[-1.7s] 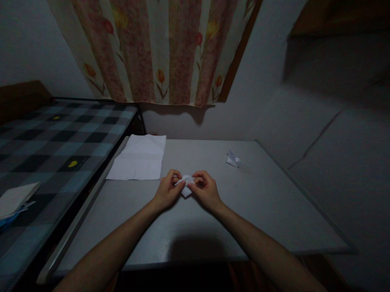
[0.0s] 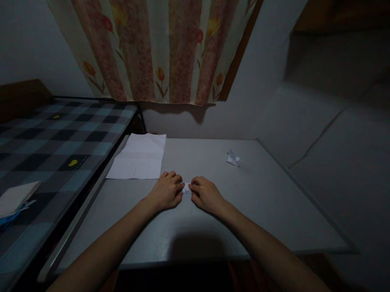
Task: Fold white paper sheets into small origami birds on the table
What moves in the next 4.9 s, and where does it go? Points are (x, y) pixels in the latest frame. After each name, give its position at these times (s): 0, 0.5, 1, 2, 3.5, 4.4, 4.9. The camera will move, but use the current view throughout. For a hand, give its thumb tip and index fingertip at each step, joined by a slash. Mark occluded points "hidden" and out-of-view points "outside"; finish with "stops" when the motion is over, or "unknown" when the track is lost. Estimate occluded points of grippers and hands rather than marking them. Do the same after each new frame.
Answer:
small white origami bird: (186, 190) (186, 185) (188, 179) (200, 164) (248, 161) (240, 161) (247, 161)
white paper sheet: (140, 156) (140, 156) (140, 156) (140, 156) (140, 153) (163, 166) (183, 176)
left hand: (182, 192)/(184, 189) (184, 185)/(183, 186) (181, 181)/(183, 180) (172, 176)/(172, 172) (149, 166)/(144, 173) (183, 186)/(185, 182) (192, 193)/(196, 182)
right hand: (192, 192)/(188, 191) (188, 188)/(186, 181) (195, 177)/(194, 178) (216, 166)/(216, 167) (260, 160)/(262, 159) (231, 160)/(231, 157) (193, 187)/(190, 172)

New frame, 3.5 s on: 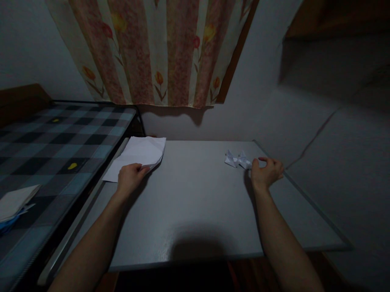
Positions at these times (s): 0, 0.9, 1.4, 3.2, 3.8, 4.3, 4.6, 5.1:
small white origami bird: (245, 162) (237, 162) (244, 161) stops
white paper sheet: (140, 155) (162, 167) (181, 177) (188, 172) (186, 168) (188, 172) (190, 172) (190, 178)
left hand: (149, 168)/(144, 174) (182, 186)/(183, 182) (190, 194)/(194, 182) (167, 178)/(169, 169) (171, 183)/(183, 177) (175, 189)/(184, 180) (186, 198)/(187, 180) (185, 208)/(186, 180)
right hand: (257, 161)/(259, 160) (228, 161)/(228, 158) (192, 188)/(189, 173) unknown

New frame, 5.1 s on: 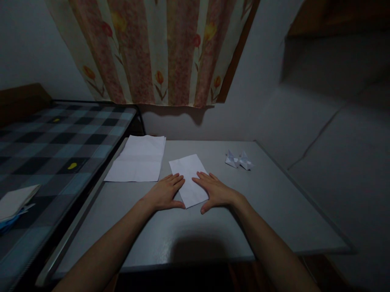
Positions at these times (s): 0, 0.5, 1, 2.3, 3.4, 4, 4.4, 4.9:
white paper sheet: (190, 178) (189, 178) (188, 174) (190, 180) (190, 176) (188, 176) (185, 171) (184, 171)
left hand: (185, 210)/(185, 181) (175, 186)/(181, 183) (175, 184)/(178, 179) (181, 189)/(186, 185) (179, 189)/(179, 168) (183, 193)/(186, 188) (183, 188)/(187, 184) (185, 194)/(187, 190)
right hand: (201, 213)/(193, 178) (206, 216)/(195, 179) (203, 180)/(200, 176) (193, 186)/(193, 171) (205, 174)/(204, 172) (213, 194)/(201, 180) (201, 186)/(202, 186) (200, 177)/(201, 174)

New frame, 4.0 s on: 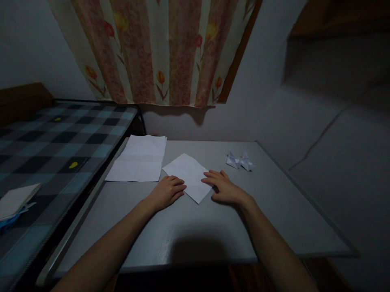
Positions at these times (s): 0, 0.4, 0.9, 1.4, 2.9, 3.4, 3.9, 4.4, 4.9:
white paper sheet: (190, 177) (186, 172) (185, 171) (186, 174) (190, 179) (189, 179) (189, 179) (190, 179) (200, 164)
left hand: (184, 193)/(187, 188) (184, 188)/(188, 184) (186, 195)/(188, 190) (184, 207)/(195, 196) (190, 198)/(191, 185) (191, 199)/(186, 189) (189, 199)/(186, 182) (189, 199)/(185, 180) (187, 193)/(187, 175)
right hand: (214, 195)/(202, 181) (202, 187)/(203, 186) (201, 178)/(202, 174) (194, 185)/(196, 173) (197, 180)/(195, 163) (196, 182)/(191, 182) (201, 187)/(191, 179) (207, 176)/(207, 164) (213, 169)/(213, 167)

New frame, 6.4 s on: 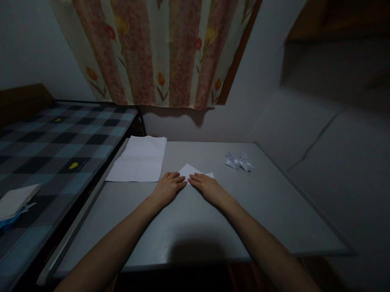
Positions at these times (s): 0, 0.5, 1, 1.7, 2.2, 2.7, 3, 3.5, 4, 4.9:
white paper sheet: (188, 174) (190, 176) (194, 174) (185, 176) (189, 180) (186, 182) stops
left hand: (182, 187)/(188, 184) (184, 189)/(183, 187) (183, 183)/(186, 175) (184, 180)/(188, 171) (181, 180)/(180, 182) (170, 180)/(175, 178) (173, 186)/(178, 186) (178, 190)/(185, 188) (175, 192)/(179, 193) (184, 210)/(189, 196)
right hand: (197, 185)/(187, 181) (212, 183)/(204, 184) (208, 175)/(202, 172) (188, 182)/(187, 172) (195, 180)/(196, 169) (201, 180)/(195, 179) (201, 186)/(195, 187) (194, 190)/(188, 189) (193, 195)/(184, 196) (194, 197)/(190, 189)

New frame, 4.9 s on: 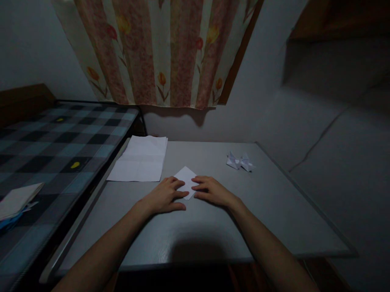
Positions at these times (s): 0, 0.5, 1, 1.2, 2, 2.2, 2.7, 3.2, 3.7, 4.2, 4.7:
left hand: (185, 210)/(190, 196) (186, 205)/(190, 200) (176, 180)/(176, 167) (171, 178)/(175, 177) (187, 197)/(190, 184) (188, 198)/(191, 183) (188, 195)/(189, 181) (187, 191)/(185, 173) (187, 194)/(187, 184) (183, 195)/(183, 185) (179, 184)/(180, 185)
right hand: (195, 196)/(191, 189) (197, 188)/(195, 173) (203, 176)/(198, 174) (207, 174)/(200, 172) (199, 185)/(194, 185) (198, 186)/(193, 183) (199, 185)/(192, 176) (197, 188)/(184, 176) (200, 184)/(193, 176) (199, 187)/(190, 176) (197, 181)/(198, 177)

